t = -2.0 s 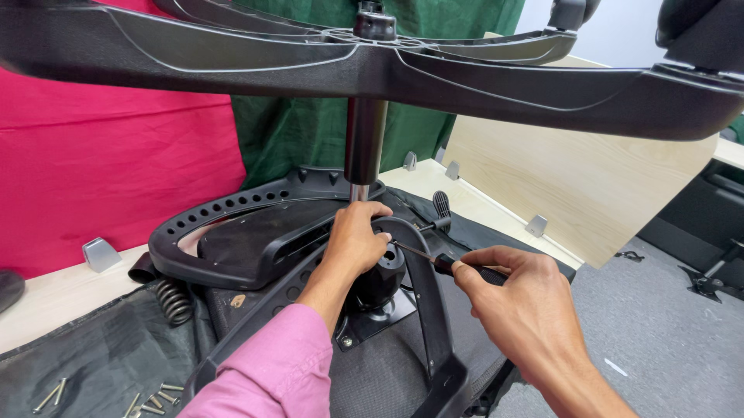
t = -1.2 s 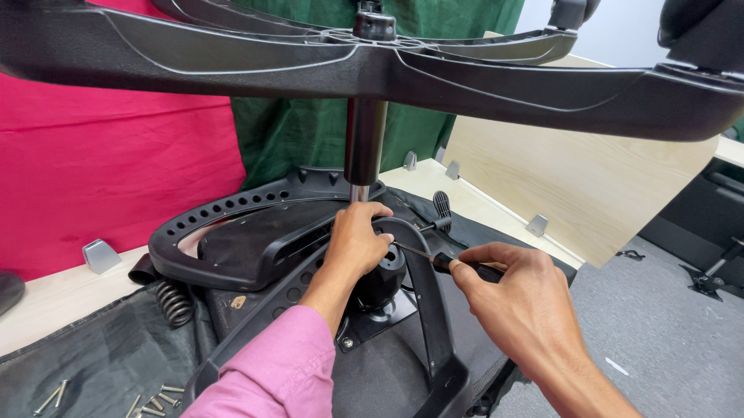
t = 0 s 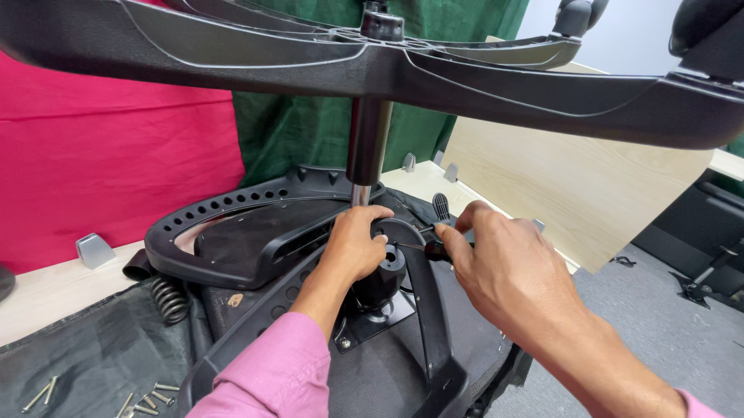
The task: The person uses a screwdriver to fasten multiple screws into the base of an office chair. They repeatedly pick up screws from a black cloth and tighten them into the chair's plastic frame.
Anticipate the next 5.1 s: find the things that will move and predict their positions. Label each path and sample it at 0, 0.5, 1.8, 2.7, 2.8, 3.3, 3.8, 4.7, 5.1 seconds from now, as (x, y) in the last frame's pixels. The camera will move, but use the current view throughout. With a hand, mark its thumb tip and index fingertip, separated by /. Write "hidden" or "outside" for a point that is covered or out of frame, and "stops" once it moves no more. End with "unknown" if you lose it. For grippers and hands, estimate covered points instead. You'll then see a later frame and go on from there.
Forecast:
left hand: (384, 238)/(389, 212) (401, 266)/(389, 212) (404, 264)/(391, 211) (409, 263)/(398, 213) (408, 265)/(398, 214) (368, 250)/(339, 250) (383, 244)/(353, 255) (378, 245)/(346, 257) (377, 245)/(344, 258)
right hand: (452, 244)/(475, 248) (438, 248)/(461, 245) (436, 232)/(466, 257) (442, 260)/(447, 267) (435, 254)/(444, 239) (433, 256)/(414, 237) (444, 261)/(440, 240) (426, 241)/(442, 234) (433, 270)/(440, 258)

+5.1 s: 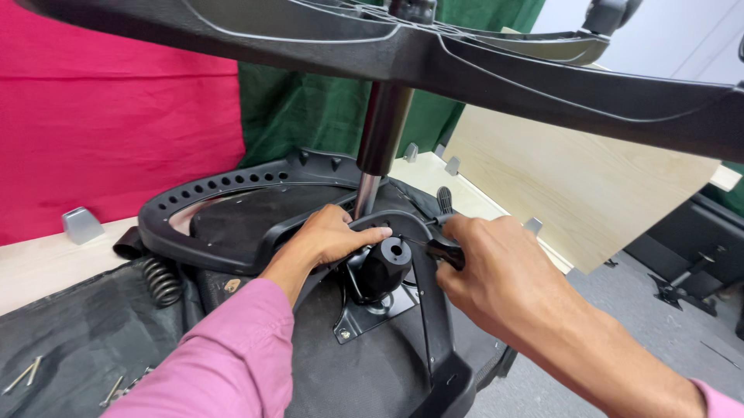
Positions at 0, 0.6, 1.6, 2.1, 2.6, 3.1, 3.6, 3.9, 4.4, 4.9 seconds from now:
black-handled screwdriver with pinkish collar: (444, 252) (444, 240) (468, 244) (459, 235) (463, 269) (378, 301) (217, 378) outside outside outside
left hand: (389, 236)/(352, 246) (392, 235)/(353, 247) (389, 233)/(360, 245) (393, 234)/(359, 245) (381, 237)/(347, 234) (308, 286)/(296, 263) (165, 385)/(158, 374) outside outside outside
right hand: (452, 266)/(459, 255) (461, 255)/(456, 234) (467, 235)/(451, 230) (452, 219)/(435, 224) (467, 251)/(457, 254) (389, 292)/(389, 299) (228, 380)/(230, 365) outside outside outside

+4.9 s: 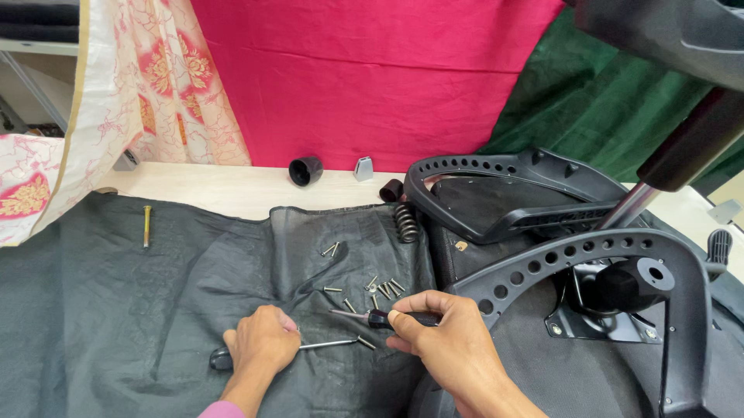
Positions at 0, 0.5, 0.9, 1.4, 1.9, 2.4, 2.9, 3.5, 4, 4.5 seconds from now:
black-handled screwdriver with pinkish collar: (382, 319) (453, 314) (508, 312) (504, 303) (499, 305) (515, 309) (667, 336) (683, 320) (658, 316) (655, 314)
small dark screw: hidden hidden (405, 277) (404, 272) (404, 285) (419, 279) (502, 278) (605, 277) (591, 275) (591, 275)
left hand: (290, 331)/(293, 331) (345, 285)/(345, 280) (385, 272)/(389, 267) (396, 271)/(400, 270) (393, 278)/(398, 275) (410, 286)/(403, 254) (476, 279)/(462, 261) (560, 281)/(554, 271) stops
right hand: (390, 312)/(391, 319) (480, 303)/(473, 314) (548, 298)/(531, 309) (548, 288)/(530, 302) (525, 307)/(519, 301) (549, 313)/(540, 306) (698, 344)/(694, 339) (702, 337)/(704, 330) (669, 338)/(670, 332) (665, 332)/(669, 326)

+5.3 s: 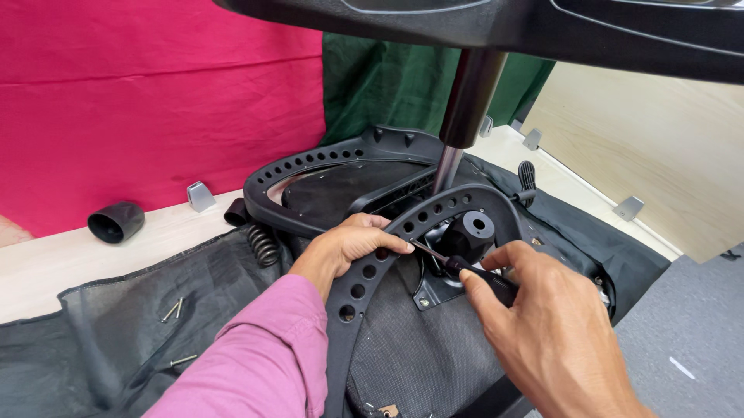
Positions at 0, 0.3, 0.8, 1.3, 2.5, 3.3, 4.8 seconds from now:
right hand: (477, 285)/(502, 278) (455, 291)/(475, 252) (475, 284)/(494, 273) (481, 291)/(508, 281) (454, 277)/(481, 253) (459, 283)/(505, 258) (479, 282)/(503, 263)

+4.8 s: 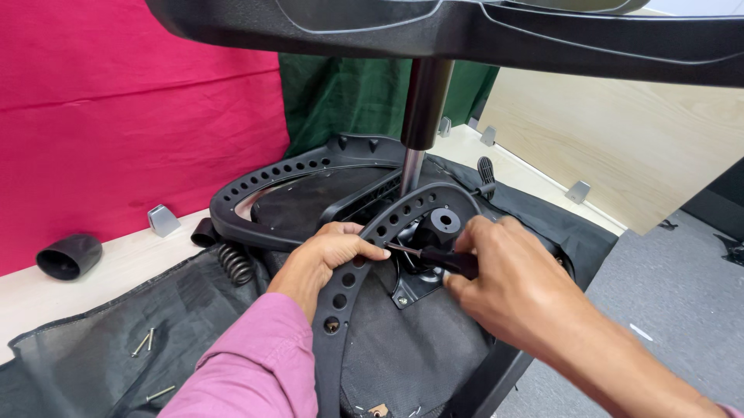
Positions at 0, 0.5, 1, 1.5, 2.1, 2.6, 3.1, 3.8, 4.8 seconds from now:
black-handled screwdriver with pinkish collar: (441, 258) (421, 254) (423, 247) (426, 249) (421, 272) (435, 261) (444, 269) (362, 304) outside
left hand: (384, 255)/(381, 241) (383, 254)/(378, 239) (386, 254)/(381, 239) (387, 251)/(380, 238) (388, 252)/(381, 239) (390, 255)/(378, 242) (390, 243)/(364, 242) (332, 297)/(296, 302) outside
right hand: (449, 279)/(471, 259) (422, 276)/(438, 241) (439, 263)/(441, 250) (425, 259)/(429, 245) (407, 259)/(409, 265) (417, 253)/(421, 258) (443, 265)/(445, 269) (373, 336)/(367, 292) outside/(244, 408)

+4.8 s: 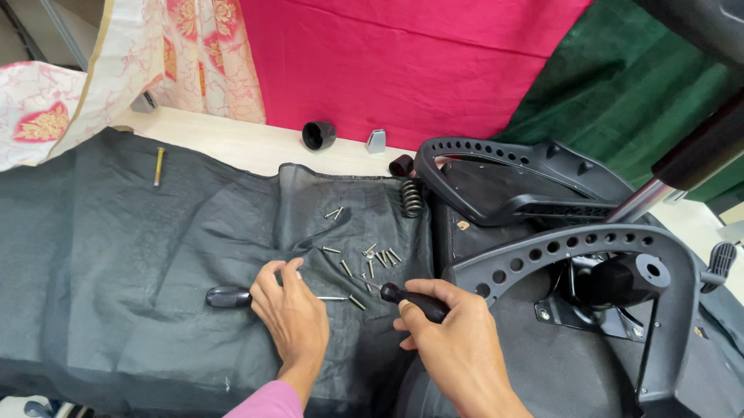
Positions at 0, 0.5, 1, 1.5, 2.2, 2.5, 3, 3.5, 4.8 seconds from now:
black-handled screwdriver with pinkish collar: (402, 297) (369, 304) (346, 296) (334, 293) (404, 270) (436, 271) (463, 277) (471, 284) (589, 337)
small dark screw: hidden hidden (269, 300) (283, 288) (318, 249) (348, 237) (376, 236) (388, 235) (507, 282)
left hand: (299, 277)/(297, 260) (246, 303)/(240, 290) (252, 303)/(240, 306) (265, 299)/(257, 297) (287, 243)/(312, 258) (342, 232)/(349, 235) (369, 229)/(375, 231) (383, 226)/(389, 229) (498, 275)/(482, 255)
right hand: (401, 299)/(407, 290) (370, 304)/(372, 291) (349, 298)/(348, 287) (336, 297)/(334, 286) (440, 268)/(428, 263) (475, 272)/(457, 265) (504, 281)/(484, 276) (482, 305)/(479, 285) (612, 357)/(612, 346)

